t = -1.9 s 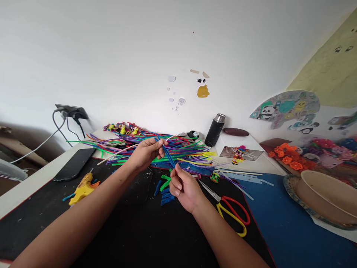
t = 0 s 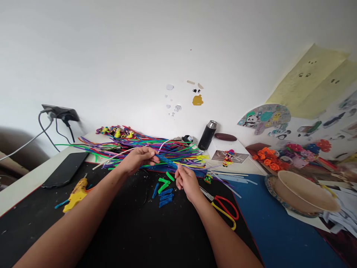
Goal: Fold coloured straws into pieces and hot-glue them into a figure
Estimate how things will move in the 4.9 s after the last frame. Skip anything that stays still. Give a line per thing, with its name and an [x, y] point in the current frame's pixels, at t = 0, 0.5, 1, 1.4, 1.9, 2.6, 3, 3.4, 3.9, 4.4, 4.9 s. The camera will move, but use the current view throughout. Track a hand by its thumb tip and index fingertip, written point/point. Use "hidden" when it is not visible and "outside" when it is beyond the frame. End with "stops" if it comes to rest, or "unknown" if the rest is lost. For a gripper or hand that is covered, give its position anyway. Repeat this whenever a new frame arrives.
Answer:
left hand: [156, 153]/[156, 156] [158, 155]/[159, 156] [168, 160]/[166, 165] [173, 167]/[170, 171] [170, 161]/[168, 165] [170, 163]/[168, 166] [168, 159]/[167, 163] [166, 157]/[163, 162] [167, 158]/[163, 165] [172, 164]/[169, 168] [168, 170]/[159, 177]
right hand: [179, 162]/[177, 177] [176, 164]/[172, 179] [173, 166]/[168, 179] [169, 172]/[168, 176] [170, 170]/[167, 176] [171, 168]/[169, 177] [171, 168]/[168, 177] [170, 169]/[166, 177] [170, 169]/[165, 177] [173, 167]/[169, 176] [169, 171]/[167, 180]

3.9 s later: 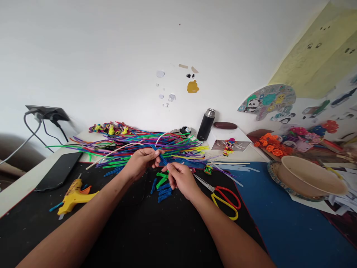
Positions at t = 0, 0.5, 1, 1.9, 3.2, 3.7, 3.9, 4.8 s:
blue pipe cleaner: [162, 159] [165, 160] [165, 162] [167, 163] [172, 166] [176, 162] stops
left hand: [162, 152]/[159, 159] [167, 158]/[165, 162] [165, 164]/[156, 172] [161, 170]/[158, 175] [176, 175]/[170, 179] [168, 170]/[162, 177] [170, 172]/[161, 181] [169, 160]/[161, 171]
right hand: [167, 163]/[162, 171] [169, 161]/[167, 171] [166, 165]/[165, 174] [166, 163]/[169, 171] [170, 160]/[172, 166] [172, 157]/[173, 163] [170, 159]/[172, 165] [174, 157]/[175, 164]

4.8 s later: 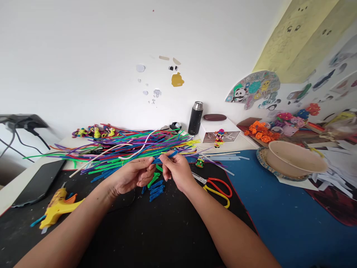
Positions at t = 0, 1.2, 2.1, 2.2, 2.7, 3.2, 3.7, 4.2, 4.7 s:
blue pipe cleaner: [162, 159] [160, 161] [159, 158] [158, 157] [158, 158] [153, 159] [154, 159] [158, 160] [160, 162]
left hand: [155, 158]/[148, 170] [154, 160]/[145, 170] [157, 156]/[149, 167] [156, 155]/[148, 166] [155, 160]/[157, 156] [152, 151]/[153, 156] [156, 156]/[151, 164] [160, 160]/[155, 166] [159, 159]/[165, 163]
right hand: [160, 154]/[163, 161] [157, 157]/[161, 163] [160, 155]/[161, 162] [159, 155]/[161, 162] [160, 154]/[163, 166] [157, 158]/[158, 164] [155, 161]/[160, 169] [152, 165]/[157, 173] [150, 166]/[161, 173]

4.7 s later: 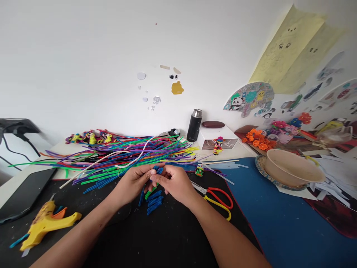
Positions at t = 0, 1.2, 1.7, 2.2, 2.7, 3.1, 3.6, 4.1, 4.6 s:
left hand: [159, 170]/[164, 172] [153, 171]/[164, 158] [153, 168]/[162, 158] [155, 166]/[153, 172] [156, 169]/[155, 171] [151, 165]/[150, 173] [156, 172]/[155, 179] [153, 164]/[160, 167] [158, 169]/[158, 170]
right hand: [149, 176]/[160, 183] [156, 167]/[158, 179] [155, 167]/[161, 176] [159, 166]/[163, 176] [161, 167]/[161, 177] [156, 174]/[153, 173] [158, 176]/[157, 181] [164, 165]/[162, 169] [163, 164]/[160, 170]

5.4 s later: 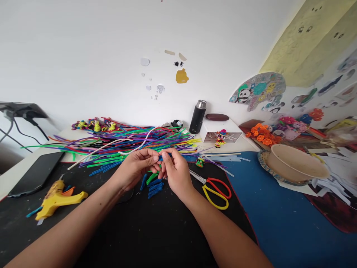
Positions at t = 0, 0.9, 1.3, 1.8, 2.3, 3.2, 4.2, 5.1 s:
left hand: [161, 157]/[159, 158] [167, 161]/[162, 159] [166, 161]/[160, 159] [160, 157]/[157, 156] [162, 161]/[158, 159] [165, 164]/[159, 162] [164, 166]/[159, 164] [165, 167]/[158, 177]
right hand: [163, 151]/[160, 156] [164, 150]/[163, 157] [164, 150]/[162, 156] [164, 149]/[161, 157] [161, 152]/[166, 160] [160, 153]/[164, 161] stops

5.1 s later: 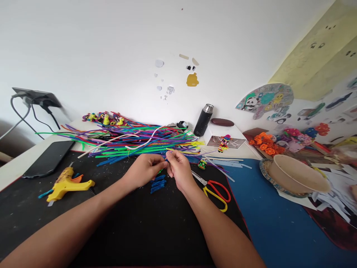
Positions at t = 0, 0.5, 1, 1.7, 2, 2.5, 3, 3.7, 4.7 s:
blue pipe cleaner: [166, 160] [165, 156] [166, 158] [167, 156] [167, 157] [167, 157] [167, 153] [167, 155] [162, 149]
left hand: [170, 164]/[162, 174] [171, 161]/[163, 169] [170, 160]/[164, 169] [170, 156]/[161, 168] [170, 156]/[160, 167] [170, 156]/[160, 167] [166, 150]/[158, 163] [166, 153]/[157, 165] [165, 152]/[160, 155]
right hand: [167, 151]/[171, 161] [168, 150]/[164, 156] [168, 150]/[170, 159] [170, 150]/[173, 160] [170, 149]/[173, 158] [170, 149]/[173, 158] [177, 144]/[172, 154] [171, 148]/[172, 159] [163, 154]/[164, 161]

